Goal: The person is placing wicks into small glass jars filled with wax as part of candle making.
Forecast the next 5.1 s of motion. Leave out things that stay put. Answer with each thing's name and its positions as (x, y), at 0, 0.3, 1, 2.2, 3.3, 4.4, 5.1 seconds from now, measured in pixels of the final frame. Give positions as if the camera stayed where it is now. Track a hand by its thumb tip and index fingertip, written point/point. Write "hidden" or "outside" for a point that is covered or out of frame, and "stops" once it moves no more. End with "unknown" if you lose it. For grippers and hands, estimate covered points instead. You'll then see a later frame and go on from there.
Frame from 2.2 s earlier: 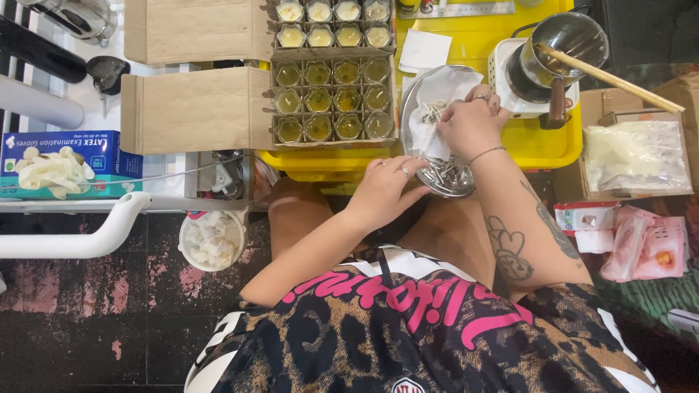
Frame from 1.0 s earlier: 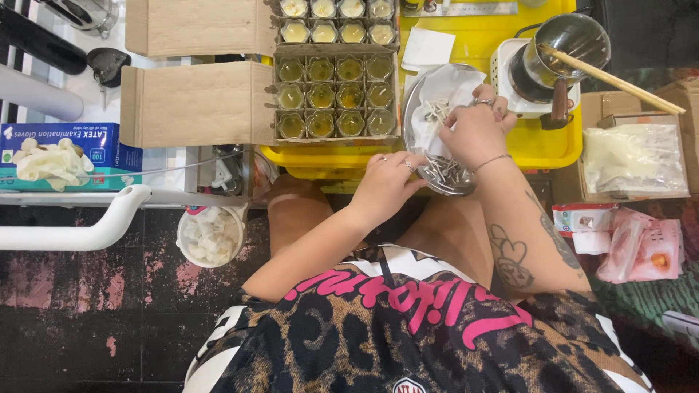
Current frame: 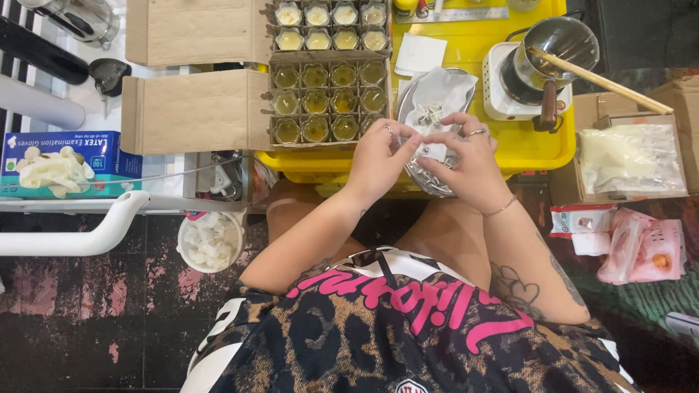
short white candle wick with metal tab: (423, 141) (421, 147) (412, 154) hidden hidden (271, 113) (275, 111)
left hand: (419, 140)/(416, 137) (417, 142)/(411, 139) (411, 150)/(407, 144) (273, 140)/(270, 136) (278, 138)/(273, 134) (273, 115)/(265, 120) (273, 118)/(272, 128)
right hand: (421, 166)/(427, 142) (423, 164)/(429, 153) (423, 168)/(427, 160) (419, 182)/(423, 163) (422, 185)/(425, 164) (425, 178)/(428, 159) (425, 162)/(428, 149)

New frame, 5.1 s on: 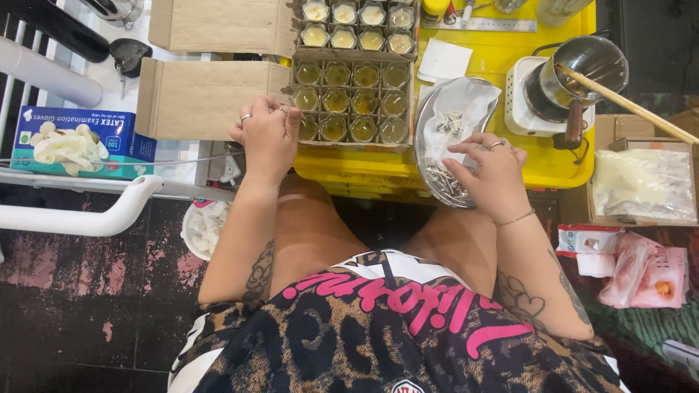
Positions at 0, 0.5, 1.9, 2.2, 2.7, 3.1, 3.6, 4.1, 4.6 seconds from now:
left hand: (299, 109)/(296, 119) (298, 109)/(294, 116) (297, 110)/(293, 119) (297, 113)/(292, 122) (296, 114)/(295, 123) (292, 111)/(296, 114) (343, 159)/(343, 157) (421, 180)/(419, 163) (447, 141)/(443, 132)
right hand: (446, 165)/(450, 152) (447, 168)/(451, 154) (446, 170)/(450, 157) (447, 169)/(451, 157) (452, 155)/(456, 143) (453, 132)/(456, 121) (442, 125)/(447, 118) (448, 126)/(453, 120) (459, 140)/(468, 132)

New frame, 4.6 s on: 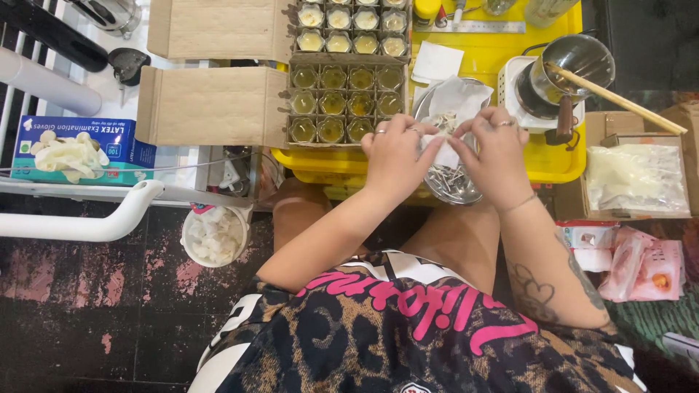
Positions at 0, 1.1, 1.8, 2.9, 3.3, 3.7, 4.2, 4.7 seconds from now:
short white candle wick with metal tab: (447, 135) (448, 156) (448, 164) (352, 113) hidden hidden hidden hidden
left hand: (440, 144)/(436, 135) (445, 161)/(439, 157) (440, 161)/(436, 160) (350, 115)/(347, 113) (323, 98)/(318, 96) (322, 98)/(318, 100) (319, 102)/(314, 101) (322, 104)/(319, 102)
right hand: (451, 143)/(460, 135) (450, 166)/(456, 156) (453, 169)/(455, 158) (449, 177)/(457, 153) stops

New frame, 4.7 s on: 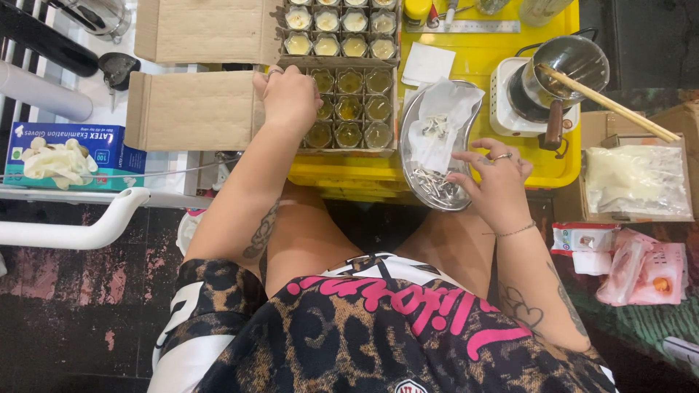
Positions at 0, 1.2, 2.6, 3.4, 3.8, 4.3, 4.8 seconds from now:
left hand: (316, 105)/(313, 103) (313, 107)/(311, 102) (359, 166)/(348, 160) (429, 194)/(427, 164) (426, 187)/(421, 163) (431, 157)/(427, 140) (431, 161)/(428, 154)
right hand: (448, 180)/(454, 159) (447, 181)/(454, 160) (450, 134)/(449, 125) (451, 131)/(451, 124) (453, 132)/(454, 125) (445, 154)/(451, 143) (443, 161)/(443, 153)

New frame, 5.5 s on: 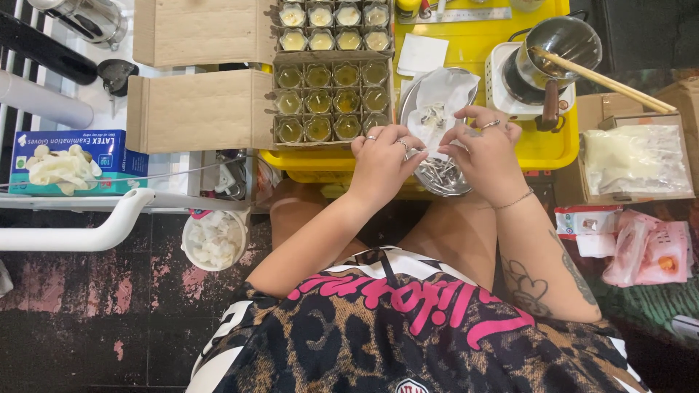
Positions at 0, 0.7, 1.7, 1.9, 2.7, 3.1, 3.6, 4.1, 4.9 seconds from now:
short white candle wick with metal tab: (433, 151) (441, 141) (437, 144) (437, 143) (413, 104) (366, 102) stops
left hand: (424, 157)/(421, 151) (424, 156)/(422, 150) (425, 161)/(423, 151) (423, 159)/(422, 151) (388, 161)/(377, 136) (355, 172)/(343, 155) stops
right hand: (444, 153)/(449, 146) (445, 152)/(444, 136) (442, 147)/(444, 144) (442, 145)/(445, 142) (423, 105)/(429, 99) (377, 100)/(378, 93) (368, 104)/(370, 97) (369, 108)/(370, 102) (370, 110)/(371, 102)

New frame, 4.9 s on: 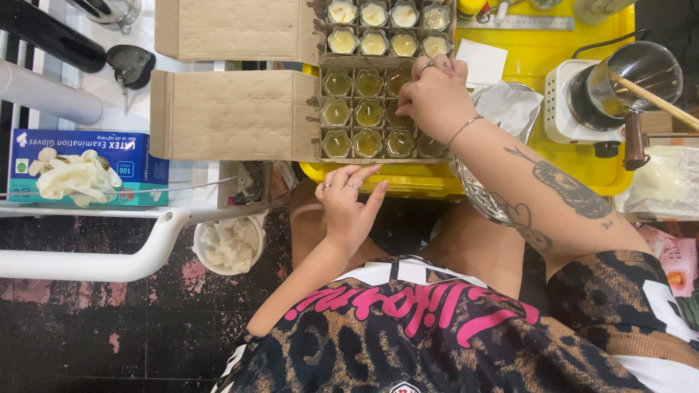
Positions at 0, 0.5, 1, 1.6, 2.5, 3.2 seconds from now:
left hand: (385, 185)/(376, 168) (385, 185)/(374, 169) (386, 186)/(376, 169) (395, 188)/(386, 170) (375, 108)/(390, 99) (376, 109)/(388, 111)
right hand: (402, 116)/(404, 108) (401, 115)/(404, 103) (402, 111)/(407, 104) (500, 120)/(502, 108) (510, 160)/(508, 148) (509, 160)/(506, 147)

